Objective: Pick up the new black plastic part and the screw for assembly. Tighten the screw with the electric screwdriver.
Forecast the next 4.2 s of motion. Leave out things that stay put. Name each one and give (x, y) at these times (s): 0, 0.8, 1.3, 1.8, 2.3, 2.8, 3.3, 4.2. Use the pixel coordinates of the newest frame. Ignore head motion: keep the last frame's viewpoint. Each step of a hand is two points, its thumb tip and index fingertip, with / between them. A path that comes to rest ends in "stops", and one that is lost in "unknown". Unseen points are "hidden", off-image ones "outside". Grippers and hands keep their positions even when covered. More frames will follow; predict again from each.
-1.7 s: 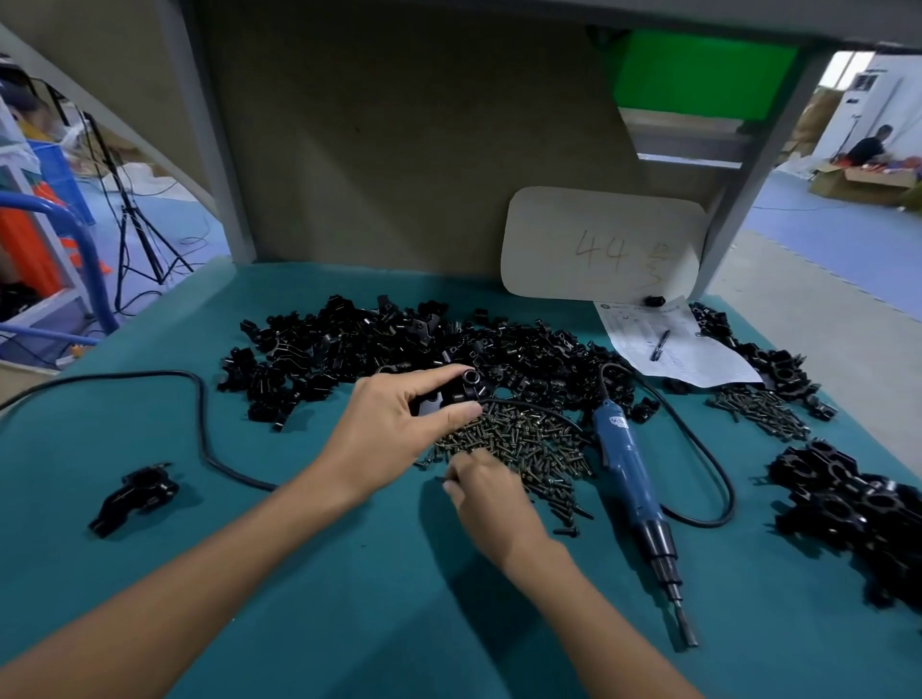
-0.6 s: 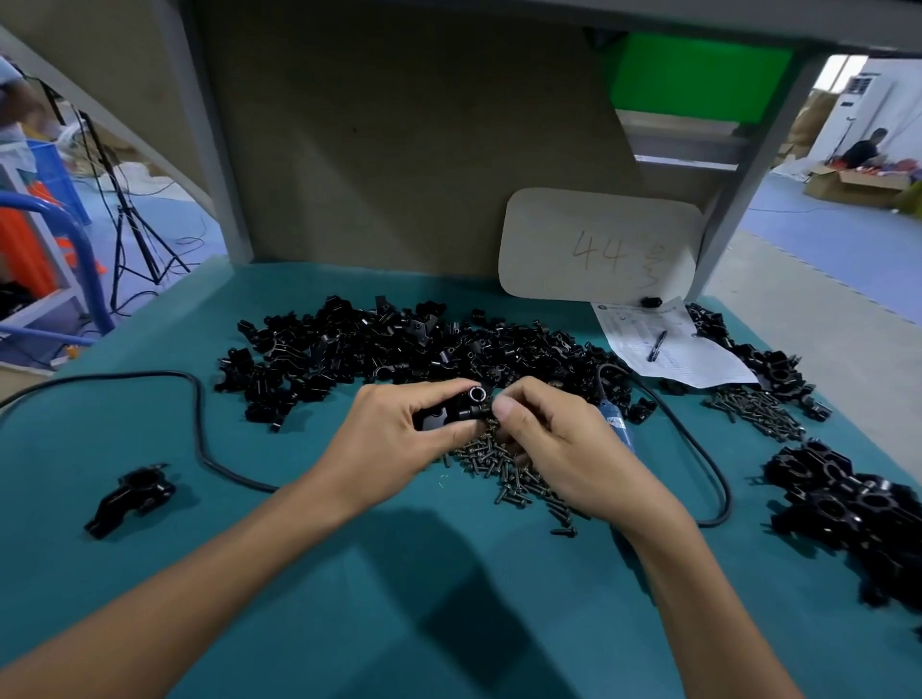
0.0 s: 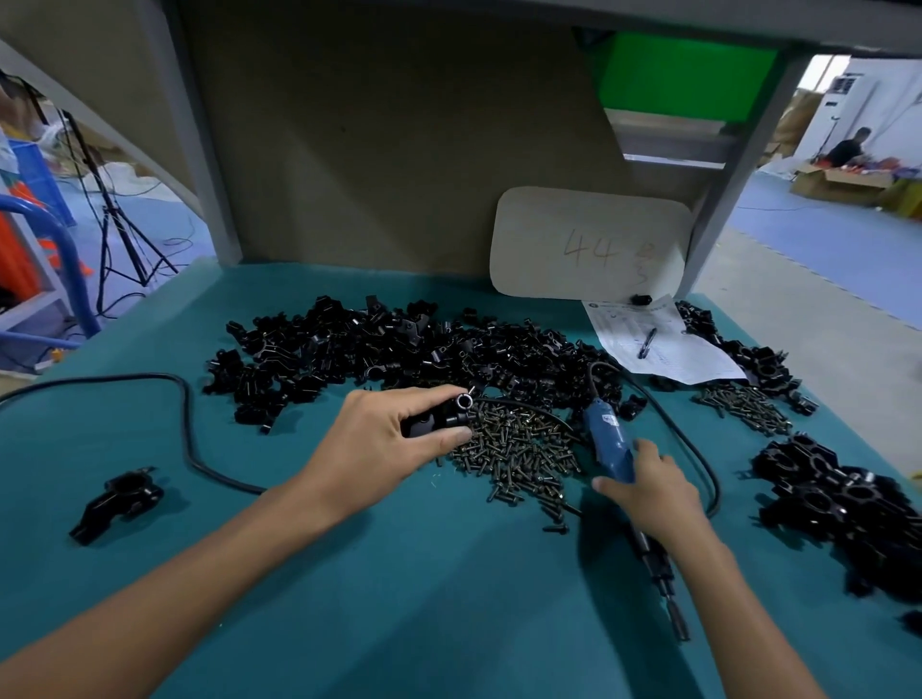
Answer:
blue electric screwdriver: (628, 490) (644, 410) (638, 418) (620, 419) (616, 411) (622, 395) (626, 385) (620, 394)
black plastic clamp assembly: (441, 414) (462, 424) (460, 435) (453, 445) (456, 442) (461, 446) (457, 448) (453, 479)
left hand: (464, 433)/(468, 385) (483, 442)/(485, 392) (480, 451)/(477, 405) (479, 453)/(467, 420) (482, 451)/(465, 413) (487, 456)/(473, 432) (485, 459)/(473, 428) (482, 474)/(485, 474)
right hand: (594, 484)/(633, 461) (719, 350)/(664, 378) (678, 372)/(649, 393) (648, 380)/(626, 399) (654, 375)/(626, 388) (627, 364)/(649, 383) (640, 346)/(664, 364) (621, 353)/(648, 372)

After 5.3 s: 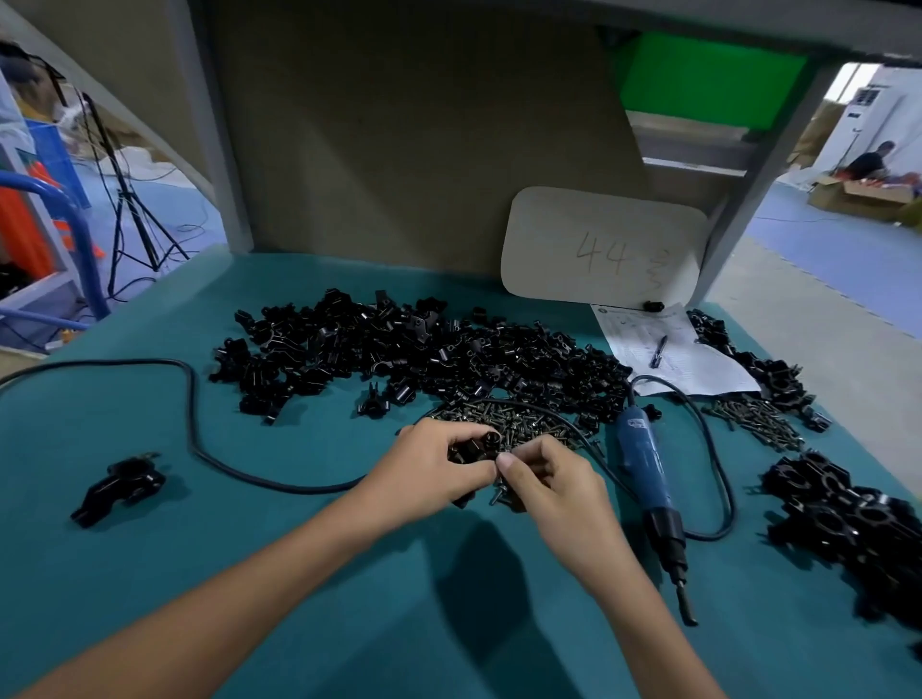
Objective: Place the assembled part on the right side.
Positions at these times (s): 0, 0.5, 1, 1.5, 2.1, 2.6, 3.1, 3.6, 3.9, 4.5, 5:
black plastic clamp assembly: (477, 451) (465, 463) (479, 446) (483, 410) (500, 396) (505, 388) (506, 386) (506, 395) (507, 399) (505, 404) (472, 427)
left hand: (499, 463)/(499, 458) (488, 477)/(489, 464) (494, 462)/(495, 433) (508, 423)/(508, 383) (508, 412)/(513, 361) (514, 405)/(521, 355) (524, 402)/(531, 363) (521, 412)/(523, 373) (523, 418)/(532, 356) (520, 421)/(522, 392) (489, 439)/(484, 411)
right hand: (497, 458)/(504, 471) (502, 448)/(504, 453) (509, 438)/(498, 429) (520, 415)/(508, 395) (526, 395)/(513, 375) (532, 389)/(520, 378) (533, 390)/(523, 379) (526, 401)/(529, 397) (525, 407)/(532, 402) (525, 410)/(528, 410) (493, 513)/(503, 511)

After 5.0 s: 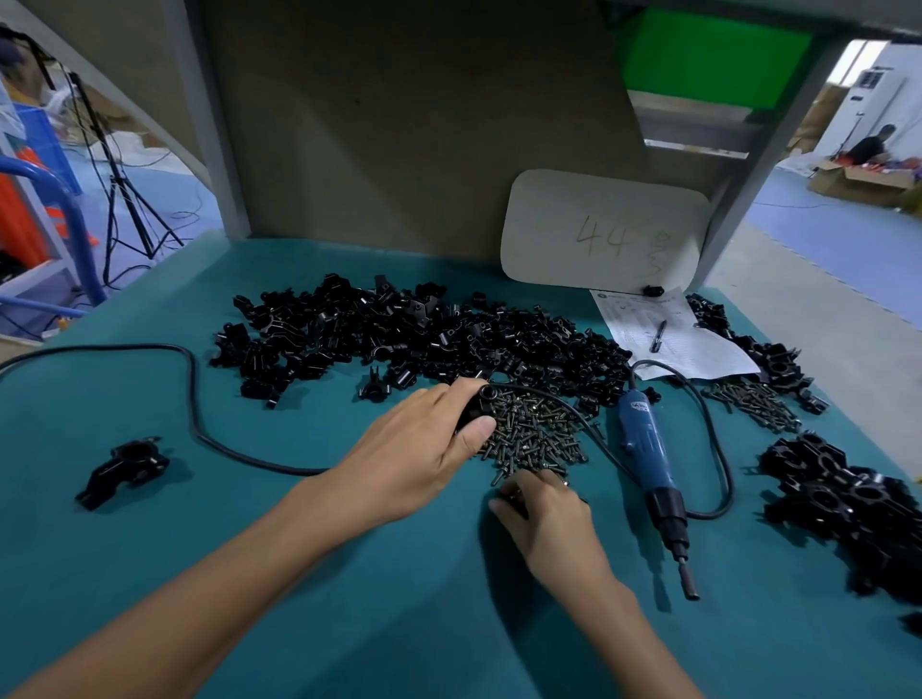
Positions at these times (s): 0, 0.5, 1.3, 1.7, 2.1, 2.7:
right hand: (494, 494)/(504, 491) (524, 496)/(511, 489) (519, 417)/(506, 403) (515, 397)/(514, 433) (515, 396)/(529, 456) (536, 395)/(537, 456)

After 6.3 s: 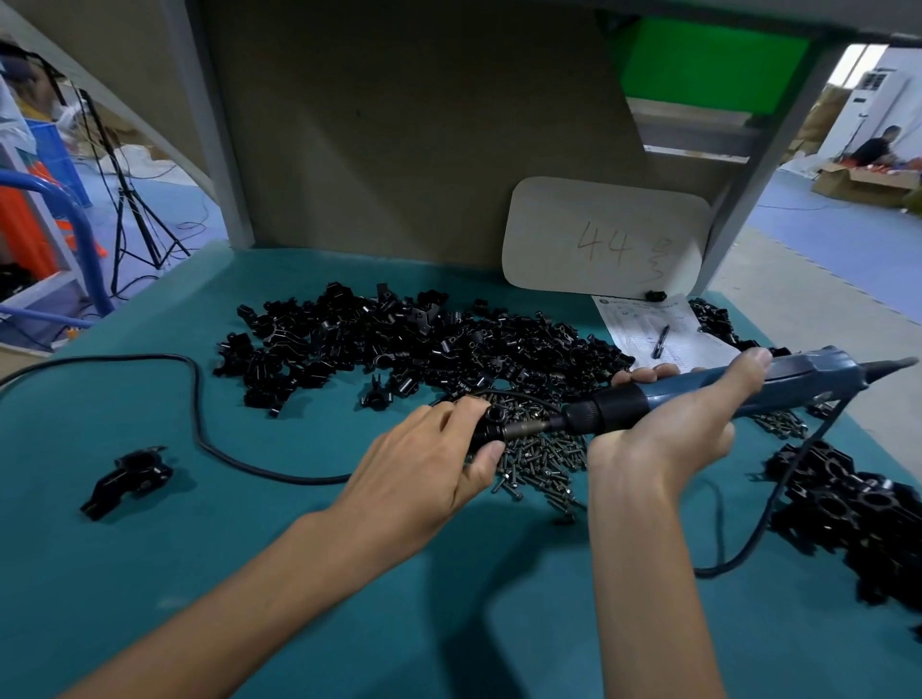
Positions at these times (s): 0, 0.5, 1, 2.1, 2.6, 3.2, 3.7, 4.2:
blue electric screwdriver: hidden hidden (724, 370) (639, 531) stops
black plastic clamp assembly: (484, 431) (482, 435) (454, 451) (439, 436) (451, 444) (464, 445) stops
small dark screw: hidden hidden hidden hidden (516, 429) (497, 432) (505, 437) hidden
left hand: (501, 445)/(488, 416) (497, 452)/(485, 428) (457, 424)/(475, 448) (466, 435)/(464, 418) (482, 444)/(477, 422) (496, 450)/(494, 416) (505, 453)/(500, 416) (500, 449)/(477, 434)

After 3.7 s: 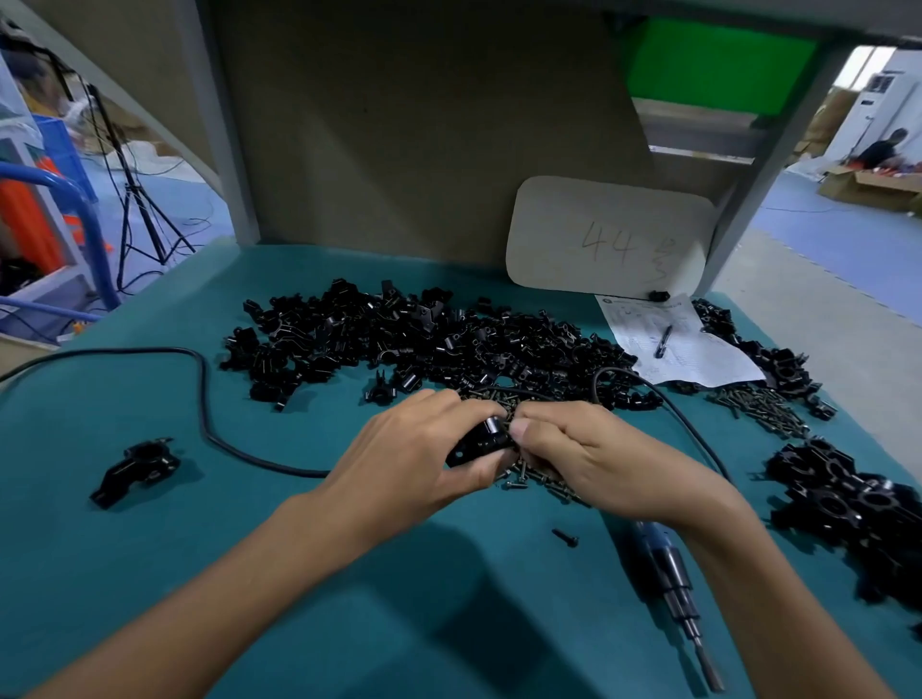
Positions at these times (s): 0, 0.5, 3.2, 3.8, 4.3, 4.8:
blue electric screwdriver: (650, 533) (650, 533) (689, 387) (676, 391) (674, 388) (736, 365)
black plastic clamp assembly: (478, 441) (473, 438) (482, 462) (478, 471) (475, 477) (451, 465)
left hand: (509, 446)/(503, 410) (504, 442)/(481, 428) (512, 467)/(477, 453) (503, 475)/(470, 464) (497, 477)/(467, 469) (496, 478)/(454, 474)
right hand: (507, 418)/(540, 462) (556, 428)/(575, 435) (729, 329)/(691, 356) (694, 328)/(677, 352) (680, 327)/(676, 346) (723, 298)/(707, 321)

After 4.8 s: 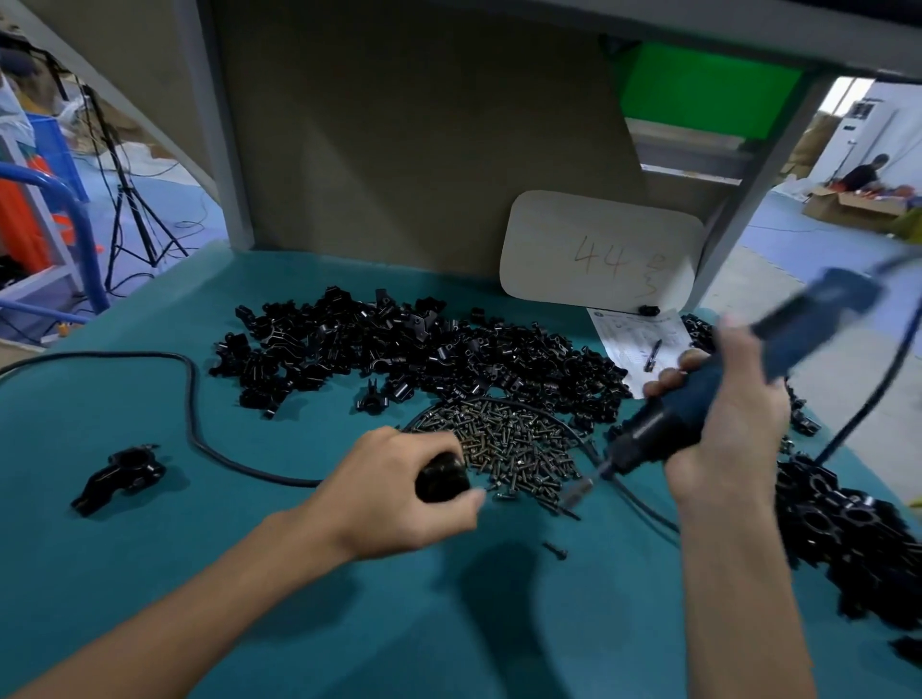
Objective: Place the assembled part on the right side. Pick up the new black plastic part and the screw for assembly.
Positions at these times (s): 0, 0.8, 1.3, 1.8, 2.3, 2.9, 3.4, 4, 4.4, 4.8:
blue electric screwdriver: (723, 382) (591, 525) (591, 525) (591, 525) (591, 525) (591, 525) (591, 525) hidden hidden hidden
black plastic clamp assembly: (442, 477) (510, 466) (918, 544) hidden hidden hidden hidden hidden hidden hidden
black plastic clamp half: hidden hidden hidden hidden (395, 387) (369, 371) (432, 350) (464, 367) (532, 376) (533, 364)
black plastic clamp half: hidden hidden hidden hidden hidden (528, 353) (538, 382) (547, 377) (552, 372) (557, 354)
left hand: (487, 491)/(446, 486) (535, 488)/(514, 441) (453, 406)/(446, 399) (393, 413)/(392, 408) (409, 407)/(396, 373) (384, 393)/(374, 362) (459, 365)/(459, 346) (499, 380)/(498, 367) (555, 393)/(546, 366) (561, 375)/(547, 357)
right hand: (711, 316)/(696, 338) (519, 453)/(503, 437) (881, 531)/(897, 535) (835, 579)/(900, 551) (508, 378)/(490, 357) (517, 346)/(509, 342) (535, 354)/(519, 345) (535, 384)/(539, 346) (558, 384)/(555, 361) (574, 372)/(561, 347)

